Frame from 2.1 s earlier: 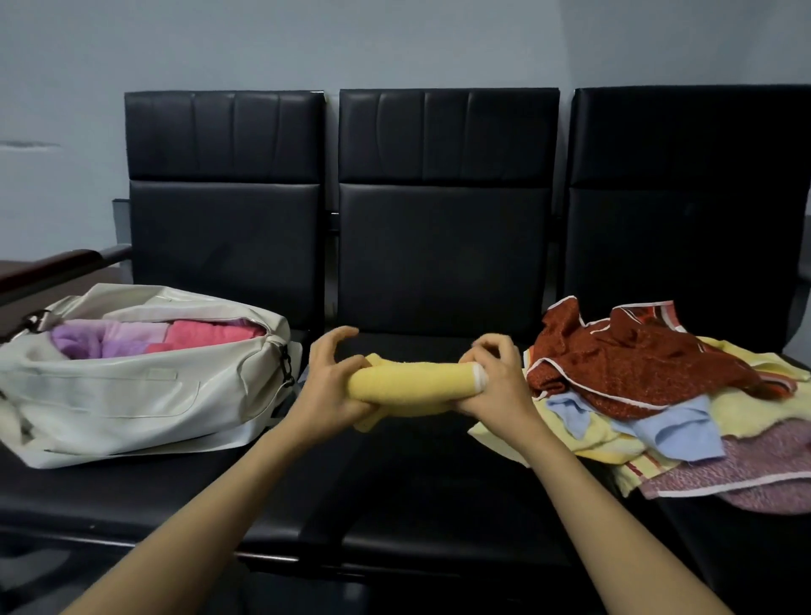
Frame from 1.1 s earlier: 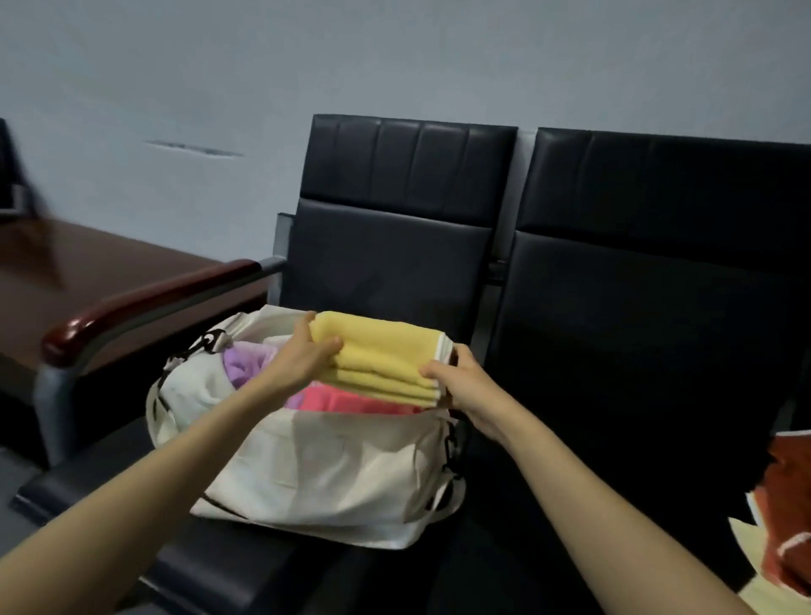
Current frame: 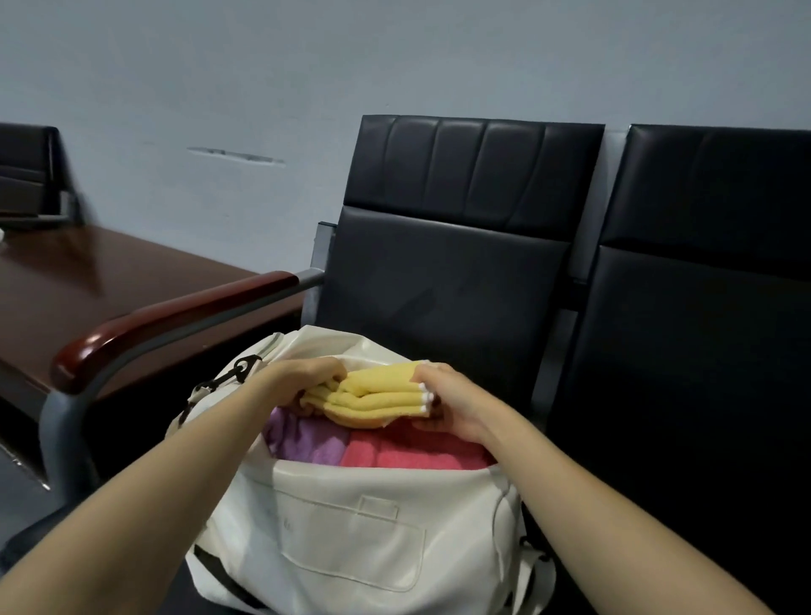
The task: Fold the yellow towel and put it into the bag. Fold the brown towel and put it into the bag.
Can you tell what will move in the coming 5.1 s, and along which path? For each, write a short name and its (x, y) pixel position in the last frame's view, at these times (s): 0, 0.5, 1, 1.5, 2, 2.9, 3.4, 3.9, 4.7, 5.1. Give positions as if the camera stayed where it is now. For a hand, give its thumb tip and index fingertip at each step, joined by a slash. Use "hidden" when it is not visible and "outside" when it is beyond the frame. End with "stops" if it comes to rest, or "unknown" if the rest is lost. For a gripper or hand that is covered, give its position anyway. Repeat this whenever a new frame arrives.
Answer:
yellow towel with white edge: (371, 394) (355, 363) (338, 362) stops
left hand: (341, 375)/(339, 387) (316, 337)/(322, 311) (325, 370)/(302, 351) (316, 389)/(302, 365) (327, 402)/(326, 391) outside outside outside outside outside
right hand: (412, 385)/(408, 377) (383, 374)/(408, 357) (377, 366)/(377, 356) (358, 398)/(355, 386) (382, 406)/(374, 397) outside outside outside outside outside

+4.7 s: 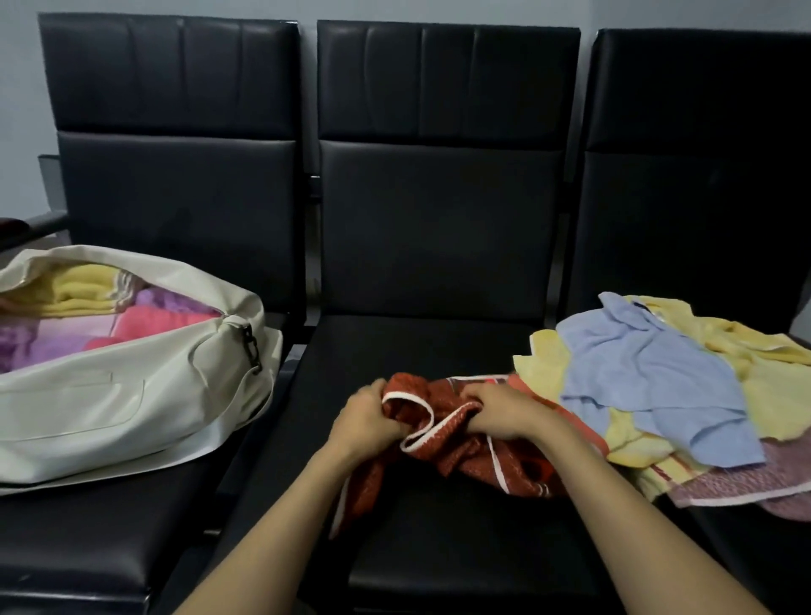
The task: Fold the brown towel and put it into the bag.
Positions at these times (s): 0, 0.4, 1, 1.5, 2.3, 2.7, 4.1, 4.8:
brown towel with orange trim: (450, 431) (409, 364) (437, 393) (429, 400) (425, 421) (428, 426) (430, 416) (422, 416)
left hand: (412, 426)/(399, 398) (420, 425)/(384, 361) (383, 410)/(376, 399) (401, 462)/(400, 399) (399, 438)/(380, 434) (391, 389)/(389, 393) (428, 472)/(404, 397) (393, 458)/(378, 392)
right hand: (460, 424)/(451, 409) (476, 364)/(464, 303) (450, 466)/(453, 437) (457, 454)/(440, 394) (432, 432)/(430, 414) (417, 476)/(407, 461) (483, 472)/(467, 382) (464, 468)/(454, 404)

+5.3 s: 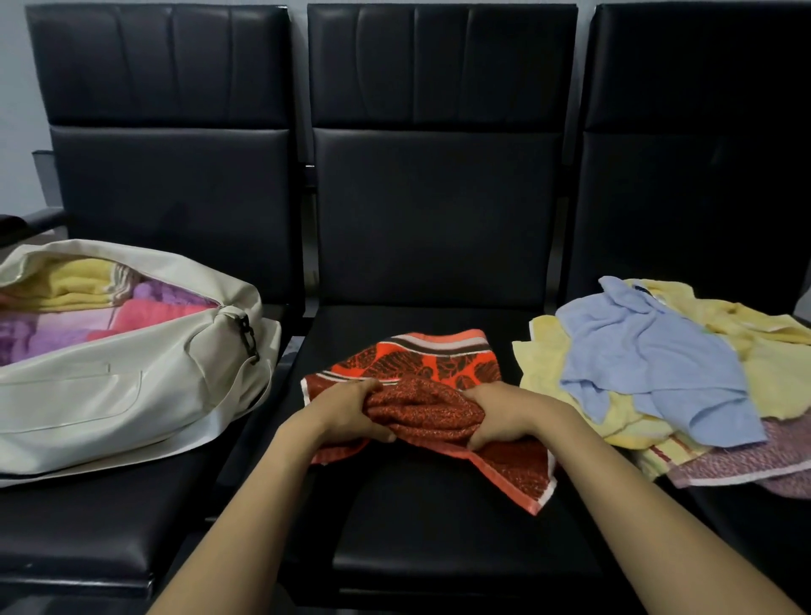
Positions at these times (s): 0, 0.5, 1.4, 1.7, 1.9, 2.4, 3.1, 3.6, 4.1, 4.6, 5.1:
brown towel with orange trim: (424, 403) (431, 361) (440, 390) (439, 386) (445, 391) (448, 394) (429, 390) (426, 401) (418, 399) (419, 401) (430, 337)
left hand: (394, 439)/(380, 376) (393, 363)/(388, 345) (375, 386)/(364, 374) (447, 391)/(428, 395) (432, 425)/(430, 395) (389, 390)/(374, 386) (344, 314)/(329, 321) (339, 335)/(327, 341) (339, 331)/(324, 332) (340, 346)/(332, 339) (323, 259)/(321, 263)
right hand: (464, 448)/(455, 397) (500, 366)/(492, 355) (503, 374)/(489, 356) (437, 415)/(444, 394) (478, 421)/(465, 384) (541, 335)/(528, 354) (531, 342)/(530, 351) (494, 357)/(503, 340) (494, 360)/(492, 354) (493, 361)/(485, 356) (544, 284)/(536, 276)

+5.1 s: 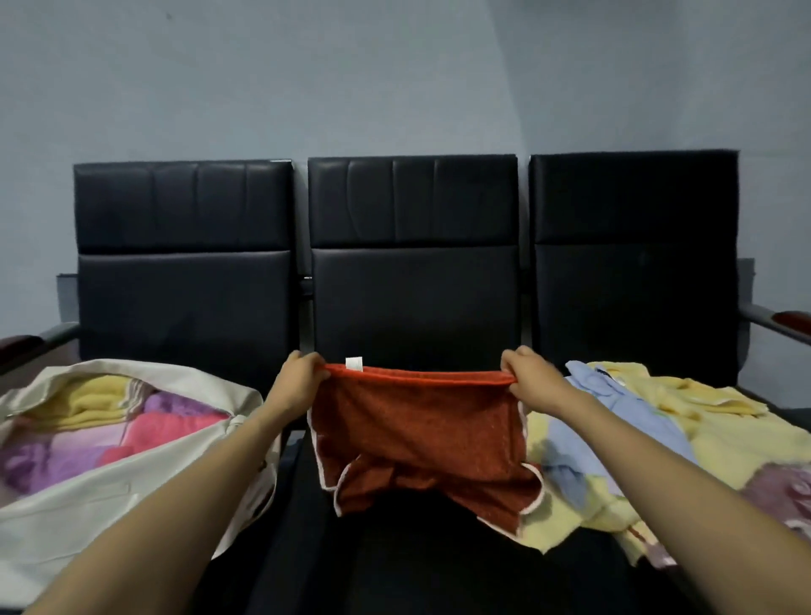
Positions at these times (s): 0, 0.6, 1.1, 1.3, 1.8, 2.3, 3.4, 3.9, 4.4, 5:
brown towel with orange trim: (422, 435) (425, 420) (412, 431) (416, 358) (428, 529) (428, 509) (418, 514) stops
left hand: (325, 369)/(323, 371) (282, 280)/(280, 278) (282, 275)/(273, 274) (282, 273)/(280, 275) (319, 478)/(310, 488) (322, 451)/(314, 462) (471, 477)/(461, 480) (469, 486)/(455, 476) (456, 466)/(454, 458) (486, 483)/(469, 477)
right hand: (514, 382)/(507, 378) (566, 308)/(579, 291) (551, 286)/(552, 286) (556, 271)/(554, 277) (530, 458)/(541, 469) (508, 431)/(515, 440) (499, 470)/(504, 465) (492, 455)/(506, 465) (479, 481)/(467, 456) (483, 450)/(475, 452)

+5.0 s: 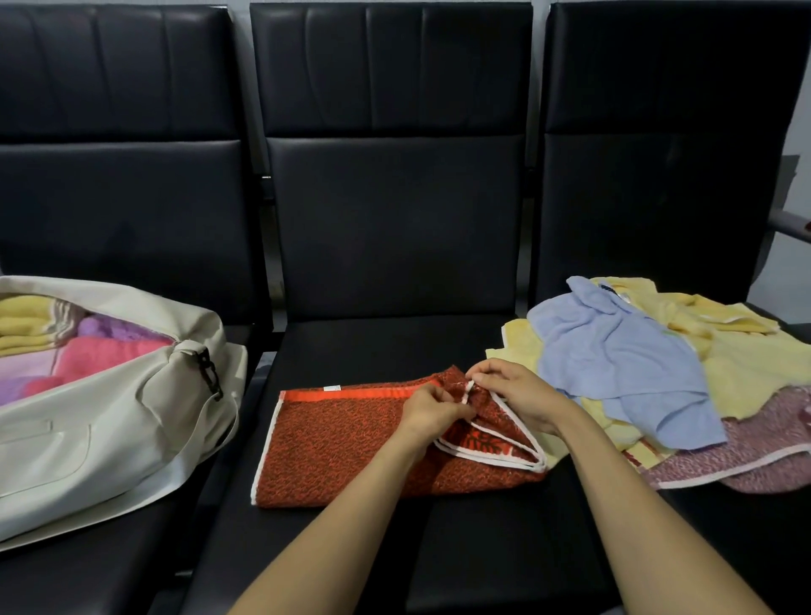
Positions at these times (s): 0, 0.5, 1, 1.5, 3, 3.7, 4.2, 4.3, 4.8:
brown towel with orange trim: (395, 444) (395, 444) (399, 441) (402, 439) (398, 440) (401, 433) (397, 433) (388, 430) (437, 434)
left hand: (472, 410)/(454, 404) (444, 380)/(453, 390) (401, 408)/(408, 400) (360, 425)/(334, 395) (316, 416)/(317, 387) (325, 393)/(313, 380) (313, 425)/(306, 420) (306, 406)/(303, 400) (422, 369)/(439, 347)
right hand: (471, 376)/(462, 378) (457, 372)/(453, 384) (496, 394)/(504, 368) (463, 413)/(468, 397) (443, 397)/(434, 368) (452, 388)/(460, 370) (401, 427)/(408, 391) (393, 436)/(402, 395) (453, 381)/(437, 395)

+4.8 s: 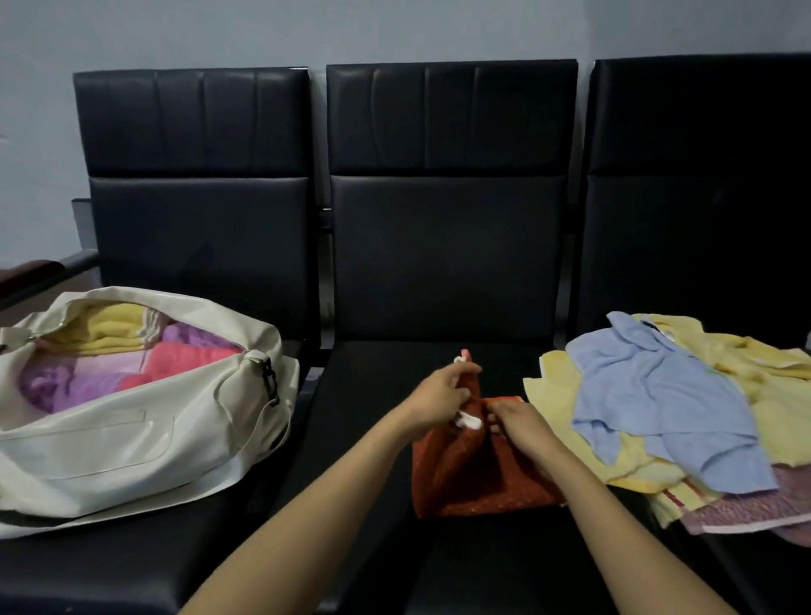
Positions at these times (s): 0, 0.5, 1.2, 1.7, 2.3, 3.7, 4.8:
brown towel with orange trim: (475, 454) (486, 451) (482, 406) (452, 432) (446, 422) (356, 376) (96, 346)
left hand: (464, 390)/(481, 370) (444, 432)/(434, 412) (477, 407)/(484, 386) (426, 404)/(391, 375) (419, 448)/(422, 376) (321, 376)/(315, 353) (11, 342)/(8, 334)
right hand: (492, 405)/(476, 417) (506, 431)/(509, 415) (506, 367)/(480, 399) (493, 375)/(512, 350) (472, 424)/(463, 376) (391, 371)/(392, 355) (136, 334)/(148, 323)

